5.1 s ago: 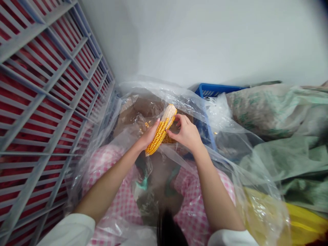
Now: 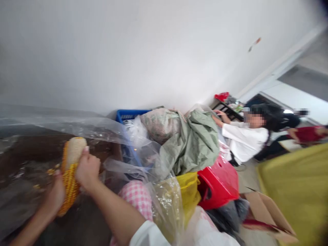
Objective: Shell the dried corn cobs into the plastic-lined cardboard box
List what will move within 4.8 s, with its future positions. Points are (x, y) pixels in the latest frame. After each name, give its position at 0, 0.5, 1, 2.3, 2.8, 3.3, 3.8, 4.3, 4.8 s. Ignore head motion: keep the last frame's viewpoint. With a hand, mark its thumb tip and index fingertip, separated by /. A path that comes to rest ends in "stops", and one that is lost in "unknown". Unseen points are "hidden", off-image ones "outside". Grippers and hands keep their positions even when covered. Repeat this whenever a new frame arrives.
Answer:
dried yellow corn cob: hidden (68, 175) (80, 166) (67, 170) (80, 163) (75, 171) (53, 171) (15, 174) (3, 174)
green-handled screwdriver: hidden hidden hidden hidden hidden hidden (76, 171) (57, 158) (51, 157)

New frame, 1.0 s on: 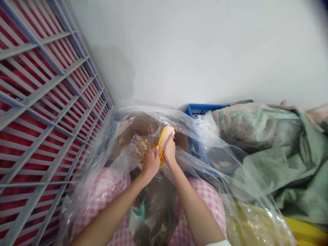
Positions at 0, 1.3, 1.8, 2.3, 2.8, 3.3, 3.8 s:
dried yellow corn cob: (163, 144) (156, 144) (164, 142) (161, 147) (152, 142) (139, 137) (137, 136)
green-handled screwdriver: hidden hidden hidden hidden (163, 148) (156, 134) (154, 133)
left hand: (157, 147)/(161, 149) (148, 142)/(158, 149) (157, 147)/(159, 151) (155, 145)/(160, 153) (147, 141)/(158, 148) (139, 138)/(148, 141) (137, 137)/(145, 142)
right hand: (173, 133)/(161, 137) (184, 128)/(168, 135) (171, 132)/(161, 141) (173, 131)/(165, 143) (174, 126)/(165, 131) (200, 126)/(185, 120) (192, 125)/(173, 118)

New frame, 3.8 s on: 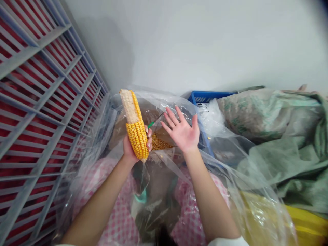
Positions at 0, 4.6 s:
dried yellow corn cob: (135, 125) (153, 132)
left hand: (135, 126)/(145, 132) (146, 129)/(152, 131)

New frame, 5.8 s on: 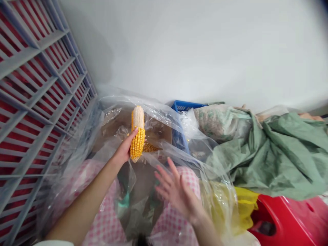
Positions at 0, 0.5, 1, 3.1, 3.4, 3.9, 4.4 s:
dried yellow corn cob: (137, 133) (139, 133) (139, 132) (134, 132) (132, 130) (139, 135) (147, 130)
left hand: (138, 129)/(143, 133) (140, 130)/(144, 133) (140, 130)/(144, 132) (136, 128)/(140, 131) (134, 126)/(138, 129) (142, 132)/(145, 134) (146, 139)/(142, 137)
right hand: (180, 176)/(169, 159) (179, 208)/(156, 202) (186, 210)/(180, 197) (143, 136)/(138, 139) (152, 128)/(147, 131) (146, 133)/(141, 136) (145, 133)/(142, 133)

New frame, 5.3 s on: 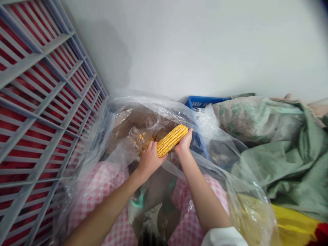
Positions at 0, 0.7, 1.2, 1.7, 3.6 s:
dried yellow corn cob: (170, 141) (157, 133) (165, 147) (164, 148) (162, 149)
left hand: (165, 153)/(159, 146) (159, 146)/(154, 144) (166, 158)/(163, 154) (161, 160)/(155, 155) (163, 163)/(156, 157)
right hand: (192, 129)/(179, 126) (181, 127)/(172, 129) (185, 127)/(176, 130) (179, 129)/(171, 133) (170, 137)/(161, 141)

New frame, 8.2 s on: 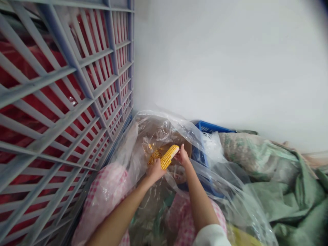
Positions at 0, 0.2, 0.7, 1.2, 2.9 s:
right hand: (182, 144)/(175, 152) (178, 144)/(173, 153) (175, 145)/(174, 153) (171, 149)/(162, 153) (172, 147)/(166, 154)

